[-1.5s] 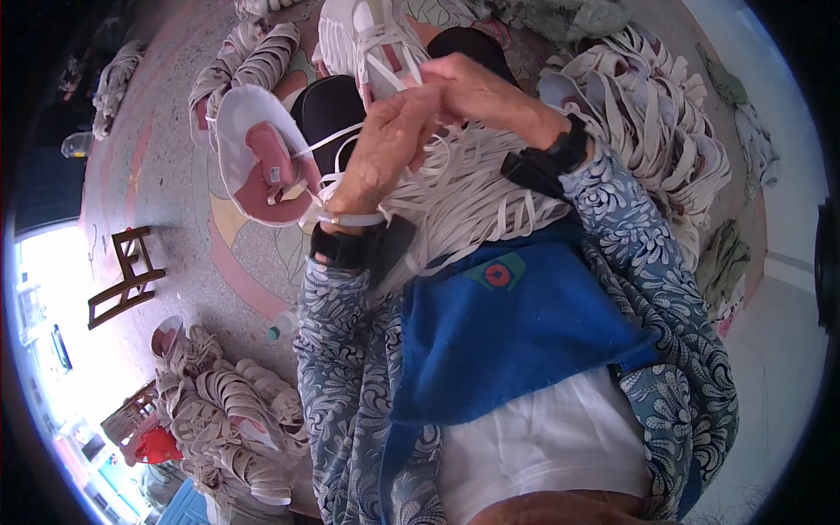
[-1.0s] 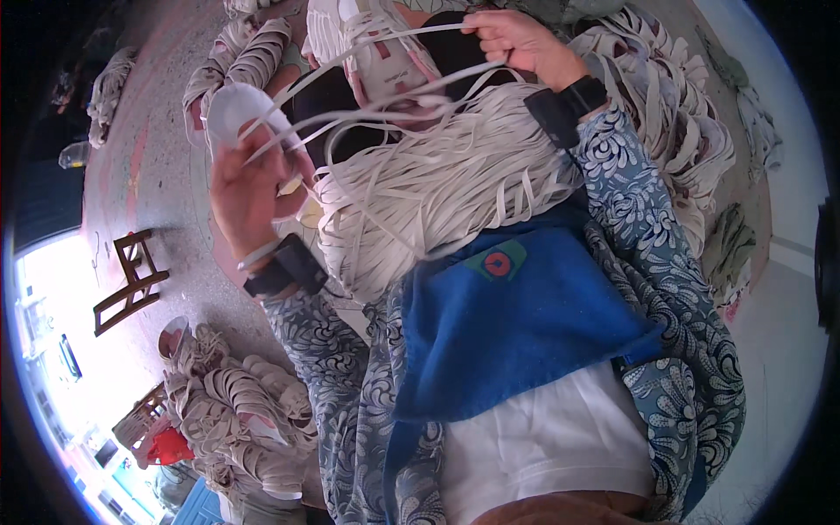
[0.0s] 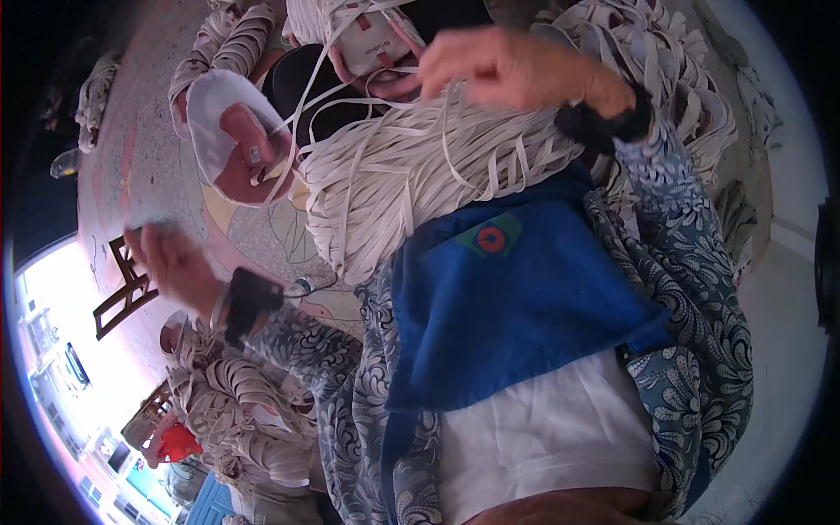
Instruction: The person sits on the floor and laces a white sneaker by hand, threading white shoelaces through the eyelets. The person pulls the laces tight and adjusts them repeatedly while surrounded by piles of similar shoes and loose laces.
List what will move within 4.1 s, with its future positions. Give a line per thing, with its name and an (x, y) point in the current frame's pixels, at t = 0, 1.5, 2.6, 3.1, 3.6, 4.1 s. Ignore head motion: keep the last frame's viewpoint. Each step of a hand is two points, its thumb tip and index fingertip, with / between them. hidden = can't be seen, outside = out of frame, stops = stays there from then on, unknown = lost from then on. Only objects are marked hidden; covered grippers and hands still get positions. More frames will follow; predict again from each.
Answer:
white and pink sneaker: (367, 37) (362, 35) (367, 31) (352, 30) stops
white shoelace: (344, 26) (350, 15) (357, 8) (344, 15) stops
left hand: (158, 240)/(147, 224) (310, 46)/(308, 48) (316, 23)/(319, 24) (306, 35)/(308, 36) (312, 33)/(308, 41) (321, 34)/(318, 26)
right hand: (460, 94)/(437, 90) (436, 3)/(425, 23) outside/(409, 7) (387, 7)/(394, 6) (391, 7)/outside (385, 23)/(395, 2)

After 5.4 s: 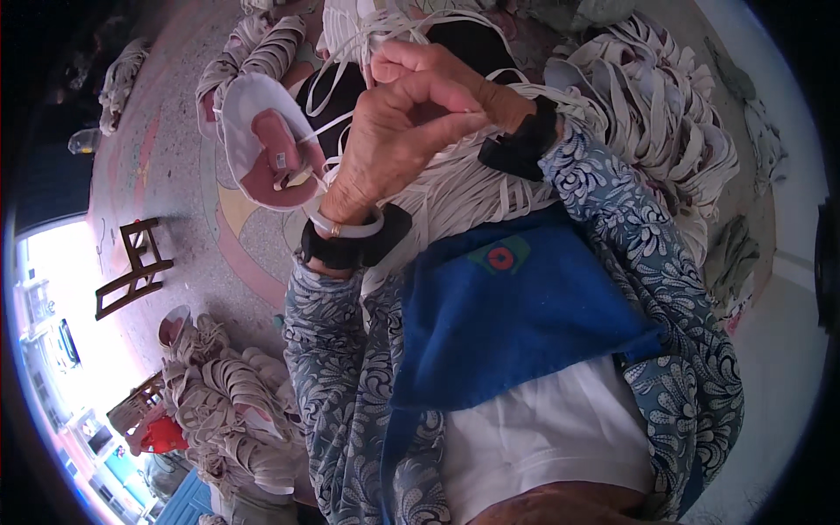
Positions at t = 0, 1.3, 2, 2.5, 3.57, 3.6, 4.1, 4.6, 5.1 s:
white and pink sneaker: (383, 31) (398, 41) (385, 46) (391, 48) (374, 23) (371, 23) (384, 44) (389, 49) (398, 62)
white shoelace: (381, 31) (393, 70) (378, 61) (386, 63) (410, 39) (409, 36) (378, 37) (394, 49) (387, 44)
left hand: (470, 125)/(466, 108) (380, 61)/(412, 75) (366, 91)/(383, 105) (395, 113)/(404, 141) (409, 67)/(398, 50) (411, 62)/(402, 48) (370, 82)/(388, 82) (406, 101)/(415, 119) (200, 194)/(204, 190)
right hand: (382, 78)/(380, 75) (372, 219)/(375, 213) (423, 57)/(426, 48) (395, 42)/(402, 30) (428, 51)/(431, 64) (425, 54)/(429, 66) (425, 131)/(420, 124) (414, 50)/(404, 71) (532, 15)/(524, 15)

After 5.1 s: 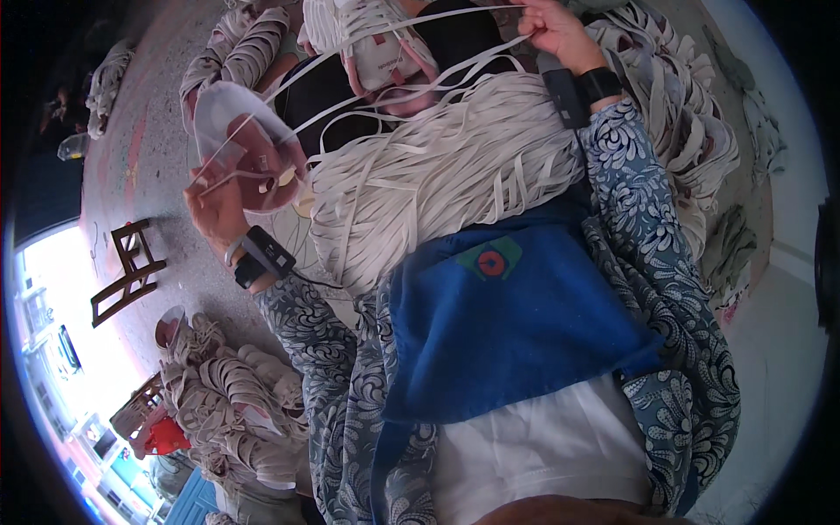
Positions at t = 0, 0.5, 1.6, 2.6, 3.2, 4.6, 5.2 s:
left hand: (185, 194)/(189, 189) (157, 309)/(154, 294) (308, 50)/(308, 41) (328, 68)/(328, 68) (328, 61)/(331, 60) (340, 42)/(339, 42) (362, 45)/(349, 48)
right hand: outside outside (456, 41)/(459, 47) outside (425, 36)/(429, 30) (399, 11)/(428, 22) (419, 23)/(434, 10)

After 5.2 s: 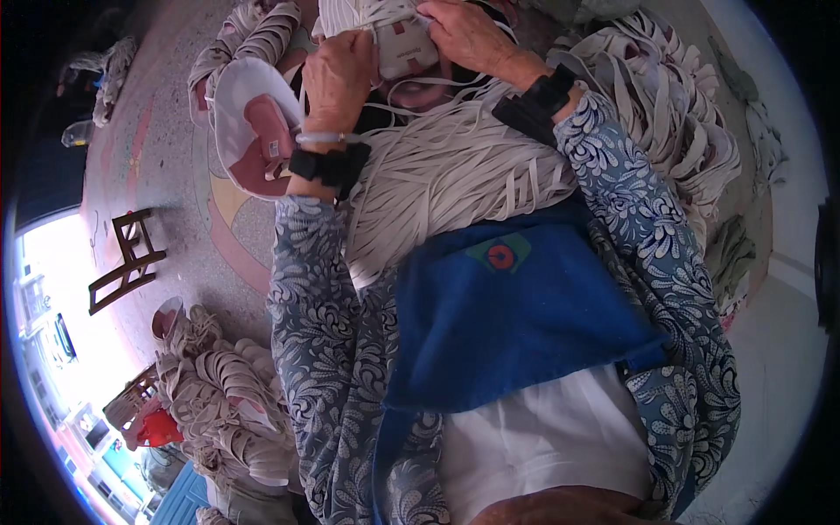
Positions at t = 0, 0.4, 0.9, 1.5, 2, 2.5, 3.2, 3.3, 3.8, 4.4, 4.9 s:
white and pink sneaker: (402, 42) (393, 36) (399, 40) (412, 47) (405, 44) (399, 42) (411, 58) (412, 60) (410, 61) (414, 59) (397, 52)
white shoelace: (394, 18) (382, 10) (395, 11) (429, 35) (405, 20) (386, 7) (312, 74) (312, 79) (310, 76) (306, 78) (459, 69)
left hand: (379, 39)/(365, 41) (366, 42)/(365, 35) (372, 37)/(377, 24) (405, 48)/(406, 39) (383, 36)/(380, 31) (389, 36)/(388, 34) (395, 25)/(385, 25) (401, 25)/(387, 32) (392, 23)/(379, 21) (399, 26)/(392, 18) (594, 215)/(591, 201)
right hand: (435, 21)/(451, 8) (418, 25)/(424, 18) (414, 52)/(424, 48) (500, 136)/(483, 115) (450, 20)/(449, 22) (407, 28)/(418, 28) (411, 39)/(426, 33) (423, 45)/(443, 41) (410, 26)/(425, 27) (412, 23)/(418, 25) (493, 15)/outside

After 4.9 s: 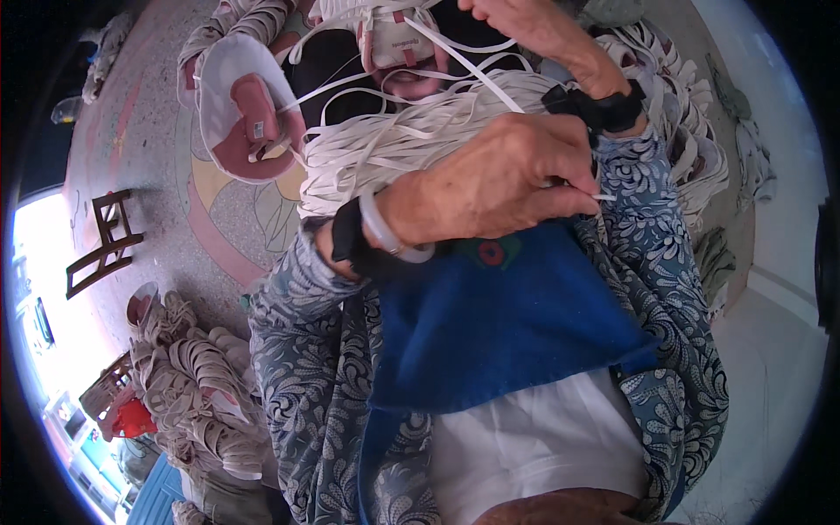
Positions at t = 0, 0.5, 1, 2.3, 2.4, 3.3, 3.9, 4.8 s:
white shoelace: (459, 58) (392, 19) (396, 5) (377, 40) (379, 42) (404, 17) (398, 17) (390, 13)
left hand: (586, 211)/(585, 196) (369, 17)/(368, 12) (389, 16)/(375, 10) (374, 21)/(366, 16) (384, 21)/(379, 18) (75, 335)/(77, 333) (130, 141)/(137, 126) (336, 5)/(329, 8)
right hand: (496, 9)/outside (419, 14)/(432, 12) (421, 17)/outside (384, 9)/outside (396, 8)/outside (561, 75)/(557, 69) (478, 7)/(475, 0) (447, 10)/(441, 2)

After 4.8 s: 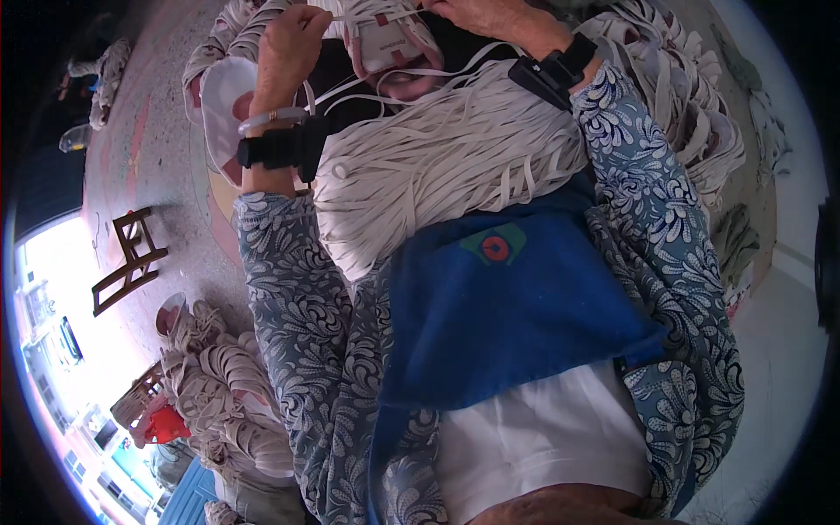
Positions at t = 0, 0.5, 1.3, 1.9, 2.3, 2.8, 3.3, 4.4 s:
white and pink sneaker: (391, 37) (381, 43) (385, 49) (384, 39) (376, 35) (385, 19) (378, 20) (387, 16)
white shoelace: (378, 16) (349, 20) (335, 32) (359, 4) (363, 7) (384, 0) (367, 7) outside
left hand: (323, 15)/(318, 18) (321, 11)/(313, 15) (309, 37)/(298, 40) (362, 23)/(354, 10) (362, 18)/(364, 10) (386, 14)/(387, 17) (362, 14)/(367, 15) (372, 5)/(364, 12)
right hand: (434, 5)/outside (374, 23)/(400, 22) (364, 31)/(395, 33) (370, 4)/outside (376, 14)/(367, 1) (399, 6)/outside (378, 11)/(378, 9) outside

